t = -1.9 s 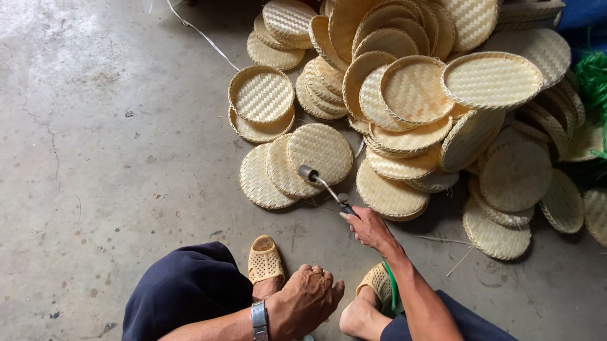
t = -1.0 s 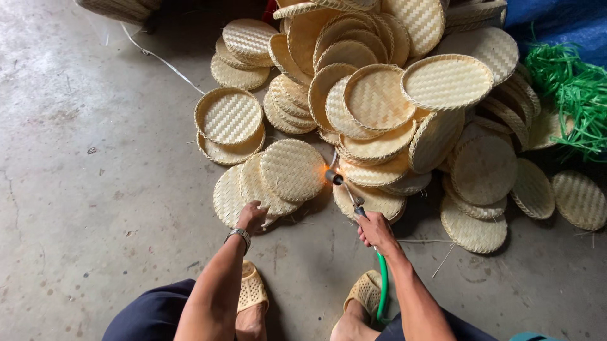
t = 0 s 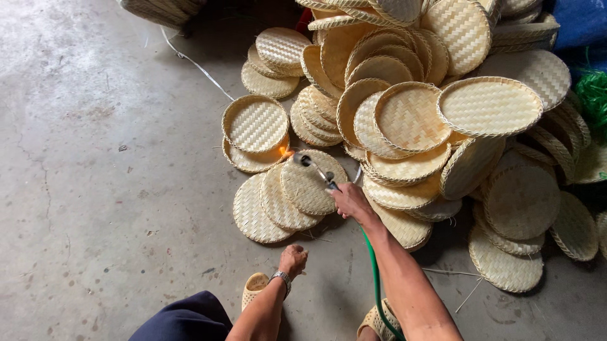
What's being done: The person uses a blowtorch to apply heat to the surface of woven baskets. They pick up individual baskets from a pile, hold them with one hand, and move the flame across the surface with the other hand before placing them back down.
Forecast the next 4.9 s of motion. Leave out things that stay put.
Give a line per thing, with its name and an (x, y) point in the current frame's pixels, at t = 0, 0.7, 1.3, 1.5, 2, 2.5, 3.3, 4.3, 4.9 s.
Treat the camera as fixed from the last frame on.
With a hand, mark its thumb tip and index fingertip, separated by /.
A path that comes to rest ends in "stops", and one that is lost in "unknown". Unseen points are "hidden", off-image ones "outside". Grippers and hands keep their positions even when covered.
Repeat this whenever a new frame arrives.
blowtorch with green hose: (323, 176) (340, 239) (344, 214) (345, 221) (378, 218) (318, 212) (470, 216) (413, 248) (437, 196)
round woven bamboo basket: (314, 182) (314, 182) (314, 182) (314, 182) (314, 182) (314, 182) (314, 182) (333, 194) (334, 190)
left hand: (311, 245)/(308, 246) (251, 201)/(246, 186) (266, 289)/(261, 239) (261, 285)/(257, 235) (259, 303)/(258, 247) (260, 295)/(257, 241) (275, 211)/(268, 214) (315, 191)/(312, 198) (326, 188)/(326, 181)
right hand: (326, 188)/(333, 201) (352, 255)/(362, 266) (351, 227)/(365, 235) (361, 239)/(376, 247) (386, 236)/(400, 247) (326, 222)/(341, 229) (497, 265)/(488, 262) (428, 270)/(434, 284) (455, 228)/(459, 243)

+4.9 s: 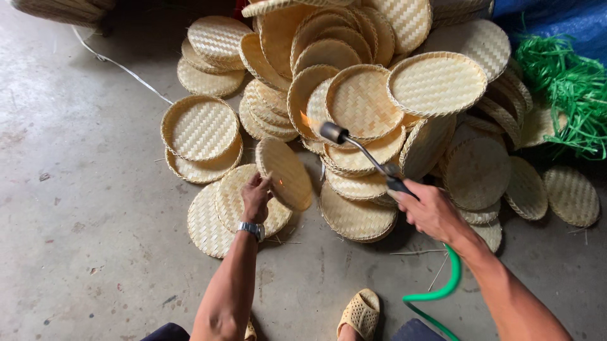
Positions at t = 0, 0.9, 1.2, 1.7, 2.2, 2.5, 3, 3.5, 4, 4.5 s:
blowtorch with green hose: (376, 164) (333, 270) (337, 248) (331, 219) (294, 192) (268, 200) (256, 210) (244, 235) (271, 276) (319, 267)
round woven bamboo basket: (285, 173) (263, 212) stops
left hand: (271, 172)/(271, 164) (246, 218)/(227, 198) (194, 301)/(184, 247) (199, 267)/(189, 225) (180, 258)/(171, 214) (173, 253)/(165, 211) (169, 264)/(160, 221) (165, 266)/(152, 224) (172, 276)/(158, 236) (187, 268)/(173, 249)
right hand: (394, 193)/(400, 206) (353, 289)/(362, 296) (348, 267)/(360, 275) (341, 234)/(351, 246) (301, 205)/(312, 217) (280, 213)/(291, 225) (265, 224)/(279, 235) (259, 249)/(274, 249) (293, 293)/(306, 286) (332, 285)/(345, 280)

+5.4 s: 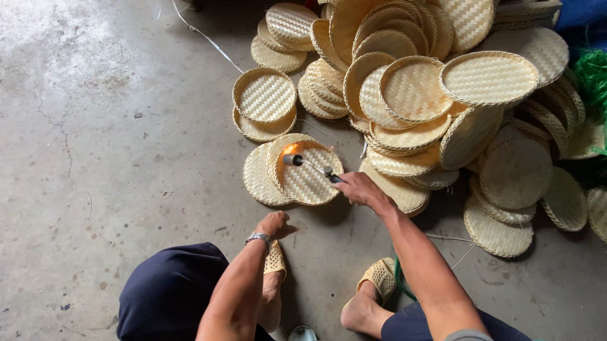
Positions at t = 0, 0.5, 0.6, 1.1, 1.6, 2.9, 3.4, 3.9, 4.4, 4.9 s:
blowtorch with green hose: (320, 171) (448, 170) (453, 176) (363, 188) (309, 176) (338, 166) (357, 182) (371, 170) (382, 174) (399, 177)
round woven bamboo basket: (309, 172) (309, 172) (310, 172) (296, 170) (274, 177) (190, 188) stops
round woven bamboo basket: (288, 159) (288, 159) (288, 159) (288, 159) (288, 159) (295, 159) (303, 156) (308, 153) (295, 152) (293, 139)
left hand: (303, 228)/(290, 216) (304, 196)/(303, 200) (304, 193)/(303, 198) (285, 195)/(286, 196) (262, 201)/(264, 203) (287, 177)/(288, 179) (288, 173)/(286, 174) (289, 162)/(290, 167) (265, 153)/(267, 145) (252, 132)/(257, 115)
right hand: (328, 180)/(339, 192) (473, 213)/(472, 203) (477, 221)/(475, 206) (381, 206)/(385, 205) (327, 197)/(332, 199) (346, 178)/(354, 190) (374, 196)/(378, 207) (382, 184)/(384, 197) (396, 191)/(394, 200) (423, 198)/(419, 210)

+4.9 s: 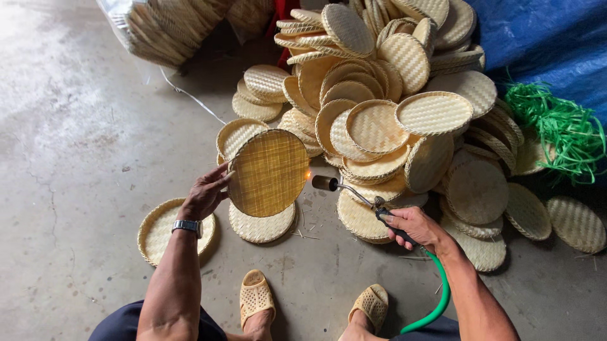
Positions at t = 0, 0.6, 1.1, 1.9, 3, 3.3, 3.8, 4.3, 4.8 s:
blowtorch with green hose: (364, 199) (369, 201) (344, 182) (376, 178) (314, 232) (309, 236) (316, 230) (341, 223) (350, 213)
round woven bamboo basket: (268, 173) (254, 181) (261, 181) (320, 229) (265, 197) (229, 175) (223, 172) (238, 181) (251, 197)
left hand: (232, 170)/(236, 156) (270, 202)/(273, 192) (281, 219)/(289, 209) (319, 240)/(313, 215) (234, 197)/(234, 189) (200, 190)/(196, 179) (189, 190)/(180, 182) (193, 185)/(190, 180) (208, 189)/(207, 184)
right hand: (387, 215)/(385, 226) (392, 228)/(391, 240) (365, 213)/(364, 222) (362, 217)/(367, 219) (336, 253)/(346, 264) (330, 259)/(344, 263) (339, 253)/(349, 263) (364, 244)/(378, 261) (371, 237)/(384, 255)

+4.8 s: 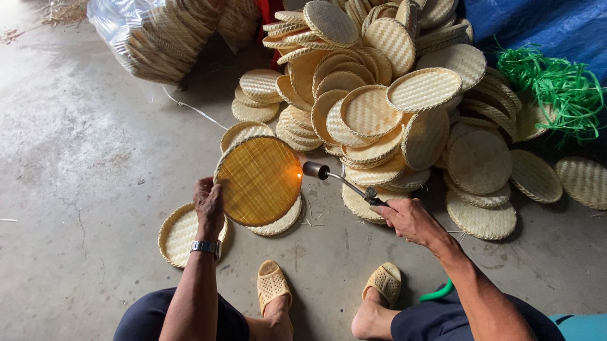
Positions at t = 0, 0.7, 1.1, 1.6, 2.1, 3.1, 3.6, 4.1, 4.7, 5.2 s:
blowtorch with green hose: (354, 188) (353, 185) (348, 172) (322, 168) (320, 167) (307, 173) (332, 179) (331, 188) (348, 159) (406, 147)
round woven bamboo basket: (258, 181) (268, 182) (267, 178) (272, 162) (257, 158) (241, 169) (239, 168) (245, 158) (206, 205) (183, 233)
left hand: (219, 182)/(217, 178) (229, 183)/(229, 174) (228, 184)/(229, 172) (229, 179)/(229, 171) (213, 176)/(212, 167) (235, 197)/(239, 199) (213, 197)/(198, 188) (213, 184)/(194, 174) (197, 219)/(195, 224) (252, 219)/(254, 223)
right hand: (376, 207)/(391, 223) (371, 201)/(384, 218) (368, 194)/(379, 211) (342, 194)/(356, 212) (347, 193)/(350, 191) (330, 194)/(338, 208) (361, 204)/(370, 218) (356, 206)/(365, 218) (374, 181)/(380, 191) (434, 177)/(439, 190)

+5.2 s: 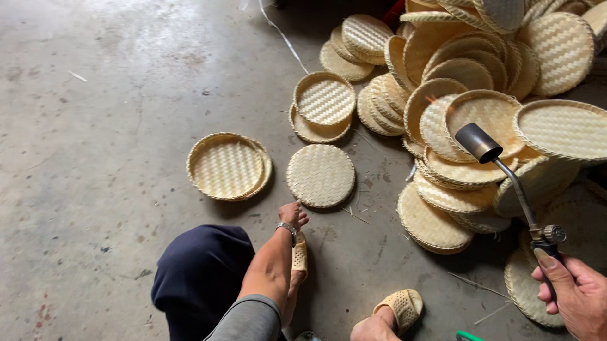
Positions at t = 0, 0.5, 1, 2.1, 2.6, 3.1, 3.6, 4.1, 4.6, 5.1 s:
blowtorch with green hose: (525, 204) (521, 202) (455, 215) (468, 192) (518, 195) (469, 195) (425, 226) (446, 221) (472, 215) (470, 211)
round woven bamboo basket: (321, 175) (327, 171) (355, 164) (389, 172) (407, 212) (393, 258) (368, 159) (346, 130) (356, 144) (360, 167)
left hand: (302, 191)/(301, 195) (313, 176)/(311, 181) (348, 184)/(353, 178) (360, 218)/(377, 212) (404, 281)/(421, 253) (367, 209)/(367, 204) (332, 170)/(337, 169) (310, 154)/(315, 149) (317, 152)/(320, 150) (327, 153)/(323, 162)
right hand: (544, 258)/(538, 273) (546, 264)/(536, 265) (479, 255)/(485, 276) (466, 231)/(465, 250) (470, 233)/(477, 240) (454, 248)/(467, 247) (443, 271)/(446, 275) (457, 264)/(463, 270) (486, 258)/(488, 273) (487, 256)/(485, 274)

